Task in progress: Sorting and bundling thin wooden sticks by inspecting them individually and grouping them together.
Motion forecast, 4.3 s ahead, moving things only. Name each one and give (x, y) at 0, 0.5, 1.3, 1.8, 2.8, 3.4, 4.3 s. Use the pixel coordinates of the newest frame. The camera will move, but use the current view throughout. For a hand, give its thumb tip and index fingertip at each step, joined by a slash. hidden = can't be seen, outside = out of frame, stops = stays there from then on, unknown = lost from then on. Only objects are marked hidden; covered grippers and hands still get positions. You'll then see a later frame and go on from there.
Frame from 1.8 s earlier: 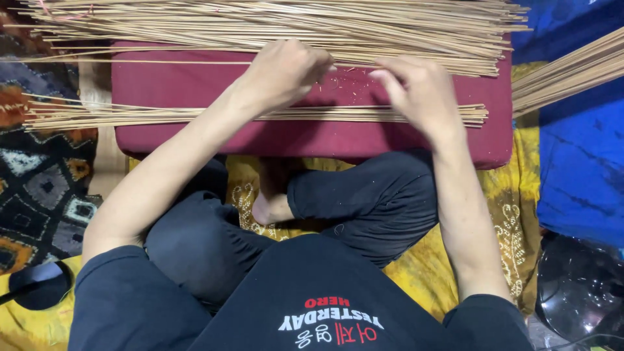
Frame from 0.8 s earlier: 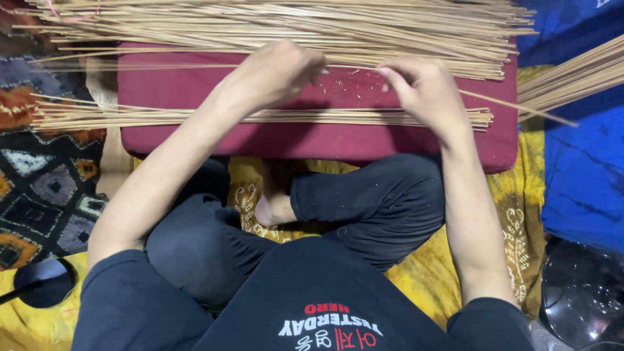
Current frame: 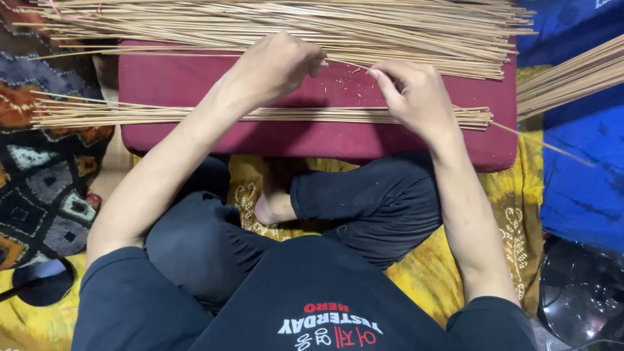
thin wooden stick: (346, 63) (351, 80) (393, 97) (394, 95) (392, 96) (387, 96) (394, 91)
left hand: (306, 67)/(315, 70) (324, 81)/(328, 79) (326, 84)/(326, 84) (330, 83)/(326, 89) (317, 87)/(322, 85) (324, 83)/(320, 80) (327, 79)/(329, 79)
right hand: (376, 74)/(371, 69) (363, 88)/(353, 82) (360, 92)/(349, 89) (359, 91)/(349, 86) (363, 91)/(356, 89) (361, 91)/(354, 87) (372, 89)/(366, 80)

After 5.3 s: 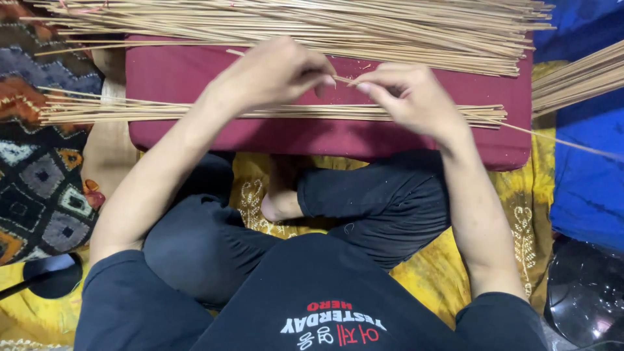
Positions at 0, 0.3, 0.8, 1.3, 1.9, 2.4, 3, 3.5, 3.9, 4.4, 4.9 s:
thin wooden stick: (424, 101) (419, 110) (423, 106) (417, 99) (383, 88) (380, 80) (369, 89) (381, 94) (394, 97) stops
left hand: (322, 81)/(331, 79) (320, 87)/(329, 86) (309, 84)/(311, 90) (281, 69)/(287, 72) (269, 32)/(285, 31) (283, 45)/(296, 44) (303, 69)/(316, 69) (318, 105)/(323, 117) (288, 80)/(302, 72) (300, 89)/(297, 91) (299, 89)/(297, 91)
right hand: (365, 90)/(353, 85) (359, 96)/(346, 88) (361, 98)/(348, 89) (377, 86)/(365, 82) (369, 89)/(358, 83) (369, 82)/(357, 80) (366, 94)/(350, 96) (365, 88)/(349, 96) (362, 94)/(349, 90) stops

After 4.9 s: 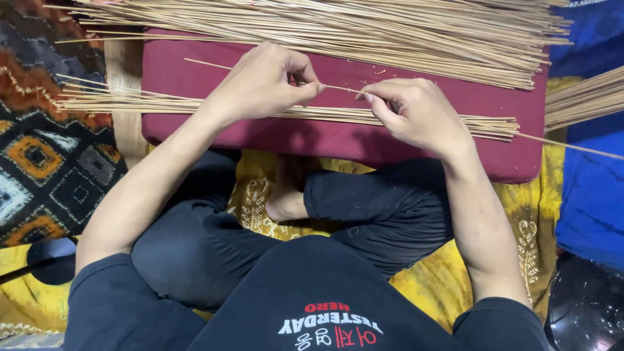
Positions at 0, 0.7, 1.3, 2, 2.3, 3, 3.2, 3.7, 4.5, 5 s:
thin wooden stick: (411, 104) (409, 103) (412, 103) (413, 103) (412, 103) (425, 115) (425, 113) (425, 113) (419, 104) (418, 103)
left hand: (313, 90)/(310, 92) (332, 90)/(323, 82) (327, 70)/(316, 69) (318, 84)/(331, 75) (313, 80)/(324, 67) (311, 104)/(330, 105) (314, 102)/(331, 100) (319, 99)/(330, 100) (334, 93)/(336, 84) (327, 61)/(323, 72)
right hand: (373, 100)/(363, 94) (374, 99)/(364, 92) (382, 97)/(370, 90) (381, 97)/(371, 88) (381, 97)/(370, 89) (359, 104)/(350, 109) (356, 102)/(347, 105) (360, 101)/(346, 105) (360, 94)/(353, 97) (363, 96)/(361, 94)

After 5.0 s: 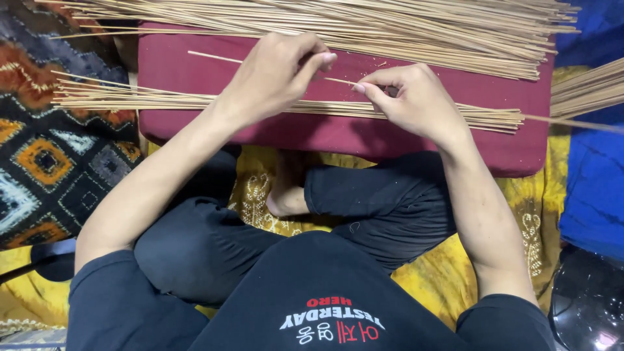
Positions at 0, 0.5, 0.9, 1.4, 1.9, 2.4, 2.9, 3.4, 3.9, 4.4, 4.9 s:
thin wooden stick: (419, 97) (426, 92) (427, 92) (421, 102) (428, 98) (424, 89) (425, 98) (404, 94) (392, 85) stops
left hand: (326, 54)/(322, 65) (288, 9)/(279, 10) (267, 5)/(266, 3) (291, 23)/(285, 21) (299, 32)/(289, 22) (293, 53)/(293, 52) (328, 90)/(325, 88) (317, 79)/(321, 75) (312, 82)/(313, 80) (303, 82)/(317, 88) (308, 81)/(317, 87)
right hand: (363, 89)/(362, 88) (374, 82)/(372, 77) (379, 81)/(378, 79) (386, 105)/(376, 101) (382, 94)/(378, 90) (391, 85)/(388, 77) (361, 95)/(354, 88) (371, 92)/(365, 86) (390, 90)/(383, 87) stops

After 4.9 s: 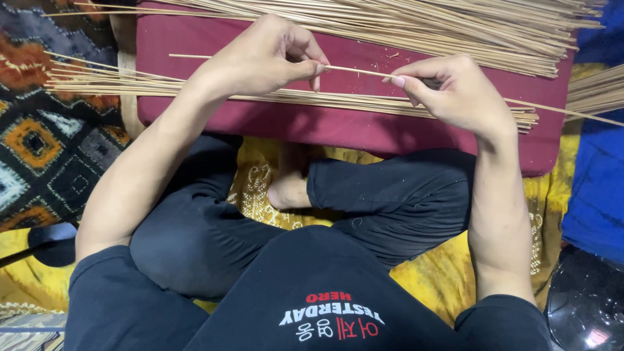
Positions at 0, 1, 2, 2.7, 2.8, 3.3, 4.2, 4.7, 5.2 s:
thin wooden stick: (402, 78) (410, 71) (406, 66) (392, 68) (391, 67) (388, 66) (396, 64) (402, 64) (396, 66)
left hand: (314, 71)/(323, 78) (316, 59)/(322, 64) (318, 52)/(319, 62) (336, 60)/(340, 56) (336, 58)/(341, 58) (337, 59)/(338, 66) (338, 55)/(338, 60) (343, 58)/(329, 65) (344, 59)/(347, 56)
right hand: (399, 83)/(393, 78) (394, 72)/(390, 65) (400, 68)/(394, 56) (390, 72)/(383, 62) (391, 73)/(387, 62) (395, 72)/(388, 61) (393, 68)/(386, 57) (387, 67)/(381, 57) (385, 67)/(377, 59)

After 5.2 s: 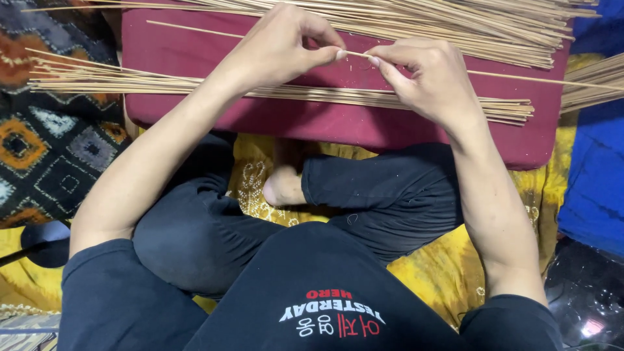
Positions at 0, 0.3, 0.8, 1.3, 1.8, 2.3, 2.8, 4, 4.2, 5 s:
thin wooden stick: (390, 59) (381, 52) (382, 50) (375, 51) (372, 52) (367, 50) (360, 45) (360, 44) (358, 41) (355, 42)
left hand: (338, 54)/(340, 50) (330, 50)/(331, 52) (336, 49)/(322, 51) (335, 52)/(336, 54) (342, 53)/(350, 52) (341, 52)/(325, 51) (337, 46)/(340, 48) (349, 49)/(331, 46) (352, 45)/(336, 41) (344, 49)/(357, 38)
right hand: (379, 61)/(370, 53) (388, 59)/(380, 46) (385, 58)/(379, 45) (385, 58)/(378, 47) (382, 60)/(375, 45) (385, 59)/(378, 47) (391, 55)/(383, 37) (387, 58)/(376, 42) (387, 52)/(376, 36) (384, 52)/(375, 39)

